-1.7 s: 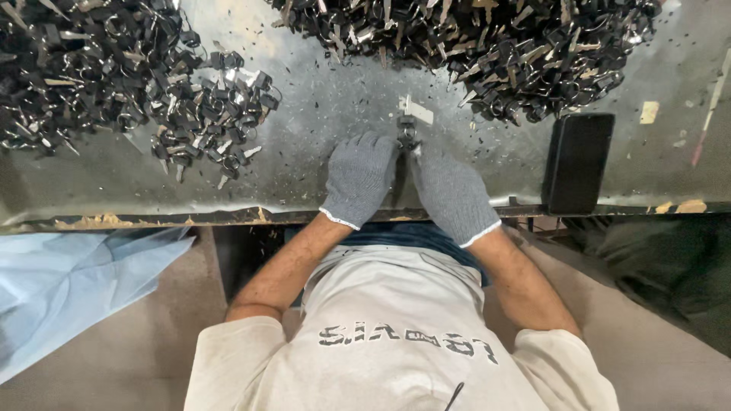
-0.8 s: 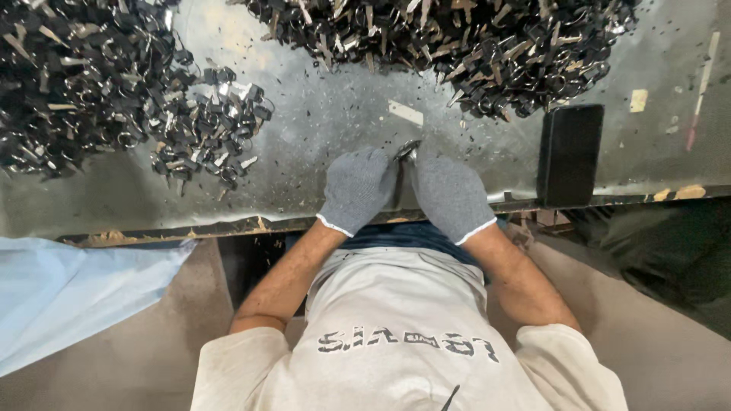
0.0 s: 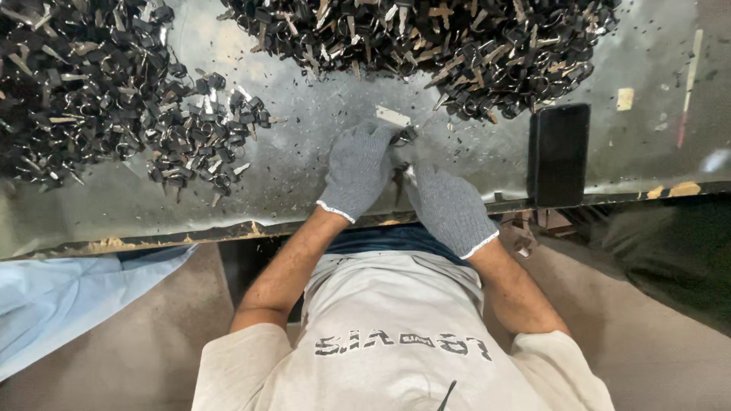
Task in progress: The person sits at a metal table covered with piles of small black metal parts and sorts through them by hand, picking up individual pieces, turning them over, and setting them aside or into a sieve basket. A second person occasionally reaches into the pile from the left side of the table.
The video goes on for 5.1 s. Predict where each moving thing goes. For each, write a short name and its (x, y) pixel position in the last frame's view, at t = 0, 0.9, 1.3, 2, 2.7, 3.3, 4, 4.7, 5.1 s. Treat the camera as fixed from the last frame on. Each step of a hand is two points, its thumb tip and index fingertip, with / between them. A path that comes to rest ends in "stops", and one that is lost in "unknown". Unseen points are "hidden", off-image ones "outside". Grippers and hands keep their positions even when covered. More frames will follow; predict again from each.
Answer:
small metal trimming blade: (409, 174) (412, 152) (404, 147) (410, 152) (408, 155) (405, 158) (400, 162) (410, 158) (407, 182)
black-headed keys on a ring: (403, 136) (394, 137) (402, 135) (400, 138) (400, 137) (403, 132) (395, 139) (400, 148) (395, 175)
left hand: (388, 155)/(393, 134) (382, 163)/(384, 146) (385, 161)/(387, 150) (384, 162)/(389, 145) (382, 165)/(386, 148) (384, 164)/(396, 142) (390, 170)/(391, 159) (392, 169)/(386, 166) (394, 171)/(409, 141)
right hand: (409, 187)/(419, 159) (406, 163)/(419, 142) (407, 157)/(418, 144) (407, 162)/(416, 140) (407, 166)/(419, 144) (406, 177)/(407, 154) (401, 174)/(404, 123) (412, 170)/(424, 150) (409, 196)/(415, 180)

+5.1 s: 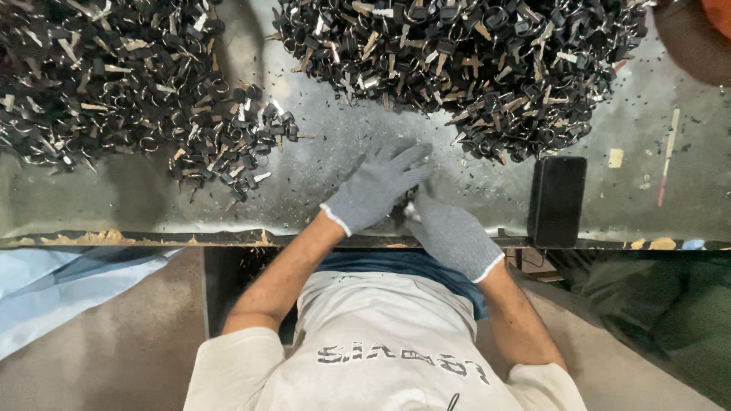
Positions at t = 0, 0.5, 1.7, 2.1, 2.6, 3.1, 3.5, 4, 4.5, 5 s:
small metal trimming blade: (410, 210) (420, 191) (406, 181) (412, 179) (411, 177) (411, 166) (412, 183) (416, 181) (427, 191) (449, 203)
black-headed keys on a ring: (403, 202) (412, 178) (410, 167) (407, 172) (407, 163) (402, 160) (410, 169) (404, 172) hidden hidden
left hand: (402, 198)/(420, 172) (406, 184)/(408, 155) (397, 184)/(400, 161) (394, 184)/(397, 172) (391, 184)/(396, 162) (389, 185)/(394, 164) (392, 193)/(387, 190) (396, 192)/(392, 188) (368, 164)/(362, 164) (442, 152)/(447, 134)
right hand: (411, 223)/(418, 209) (416, 208)/(428, 193) (411, 194)/(417, 187) (413, 190)/(426, 183) (411, 188)/(421, 169) (403, 184)/(411, 167) (417, 197)/(423, 166) (411, 193)/(423, 174) (420, 203)/(436, 183) (447, 219)/(462, 204)

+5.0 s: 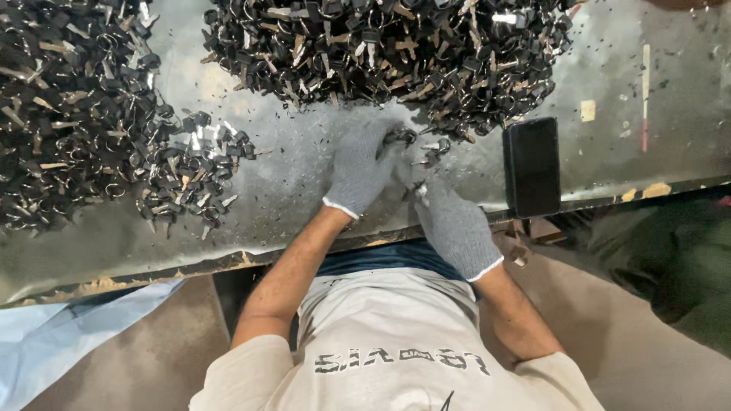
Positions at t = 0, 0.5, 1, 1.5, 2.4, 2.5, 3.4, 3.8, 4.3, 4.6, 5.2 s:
small metal trimming blade: (421, 192) (384, 188) (380, 173) (378, 169) (380, 174) (380, 174) (381, 172) (383, 176) (385, 181) (375, 184) (391, 177)
black-headed keys on a ring: (399, 137) (373, 163) (375, 166) (367, 160) (369, 159) (369, 160) (374, 159) (369, 155) (375, 173) (373, 167) (379, 166)
left hand: (400, 144)/(401, 125) (359, 183)/(350, 154) (360, 177)/(360, 167) (356, 177)/(359, 160) (360, 183)/(362, 167) (360, 184)/(363, 167) (364, 184)/(364, 168) (360, 182)/(369, 160) (359, 188)/(354, 181) (363, 190)/(358, 189) (360, 189)/(352, 185)
right hand: (422, 208)/(434, 191) (383, 203)/(393, 164) (393, 183)/(393, 161) (397, 177)/(398, 161) (386, 189)/(392, 165) (387, 181)/(391, 164) (385, 181)/(393, 147) (380, 188)/(386, 149) (387, 199)/(393, 166) (378, 192)/(385, 166) (385, 189)/(397, 172)

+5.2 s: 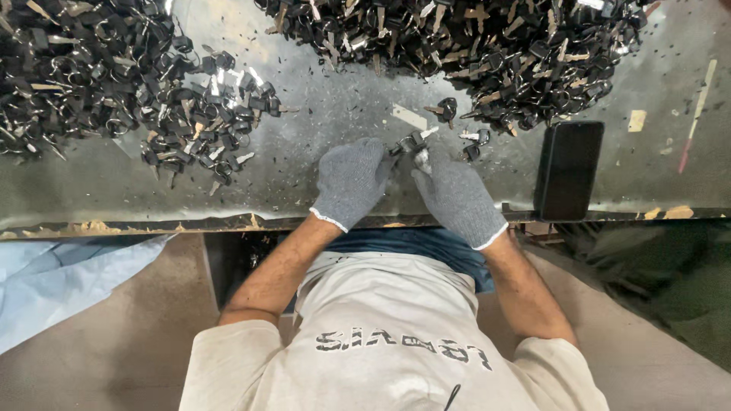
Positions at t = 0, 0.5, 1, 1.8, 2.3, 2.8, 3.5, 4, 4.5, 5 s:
small metal trimming blade: (421, 160) (406, 156) (406, 167) (401, 189) (405, 151) (404, 152) (409, 157) (413, 161) (407, 152) (414, 159)
black-headed keys on a ring: (410, 145) (401, 143) (401, 147) (402, 154) (401, 134) (400, 138) (405, 134) (408, 144) (398, 141) (393, 130)
left hand: (386, 167)/(377, 161) (389, 165)/(381, 163) (387, 168)/(380, 166) (385, 165)/(411, 125) (388, 158)/(390, 142) (388, 161)/(391, 146) (378, 163)/(387, 133) (381, 165)/(377, 152) (140, 106)/(147, 79) (30, 194)/outside
right hand: (413, 171)/(428, 155) (414, 163)/(424, 148) (411, 183)/(424, 144) (404, 202)/(411, 152) (403, 169)/(415, 135) (414, 162)/(425, 125) (406, 169)/(417, 155) (410, 175)/(421, 152) (410, 161)/(417, 129) (411, 173)/(424, 158)

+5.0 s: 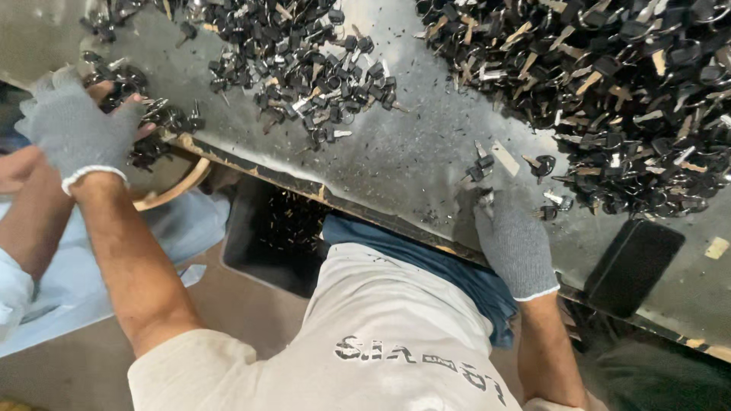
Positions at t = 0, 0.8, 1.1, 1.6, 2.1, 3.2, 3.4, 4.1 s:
small heap of black-headed keys: (303, 74) (303, 74) (303, 74) (303, 74) (303, 74) (303, 74) (303, 74) (290, 42)
left hand: (155, 93)/(112, 73) (277, 201)/(268, 200) (308, 200)/(302, 179) (282, 202)/(277, 198) (157, 144)/(153, 131) (265, 175)/(252, 162) (281, 201)/(270, 194) (336, 72)/(258, 18)

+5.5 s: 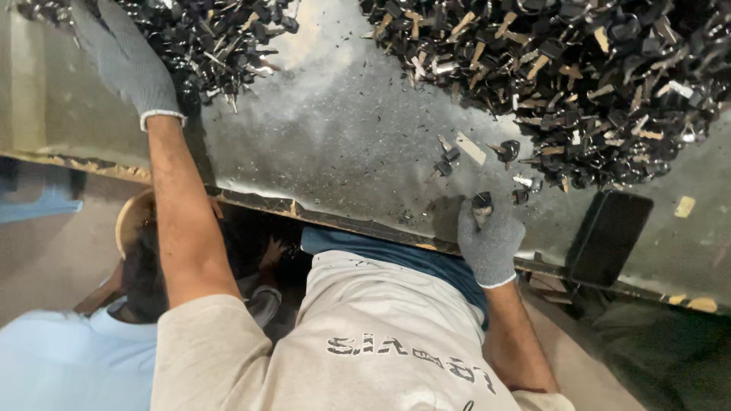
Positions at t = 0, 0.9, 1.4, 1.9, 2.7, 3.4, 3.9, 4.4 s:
small metal trimming blade: (482, 209) (450, 196) (448, 208) (449, 190) (453, 210) (466, 191) (459, 191) (451, 190)
black-headed keys on a ring: (447, 161) (439, 176) (439, 180) (445, 174) hidden hidden hidden hidden
black-headed keys on a ring: (507, 151) (507, 151) (507, 151) (507, 151) (513, 155) (453, 165) (441, 179) (439, 175)
small heap of black-headed keys: (200, 51) (219, 61) stops
left hand: outside (420, 191)/(426, 178) (423, 175)/(448, 158) (425, 186)/(429, 171) (478, 169)/(491, 146) (434, 188)/(448, 173) (424, 189)/(433, 174) (424, 183)/(431, 162)
right hand: (465, 202)/(488, 188) (444, 208)/(463, 198) (437, 219)/(453, 196) (444, 205)/(464, 175) (446, 223)/(464, 206) (455, 213)/(473, 200) (449, 199)/(457, 190) (450, 202)/(470, 181)

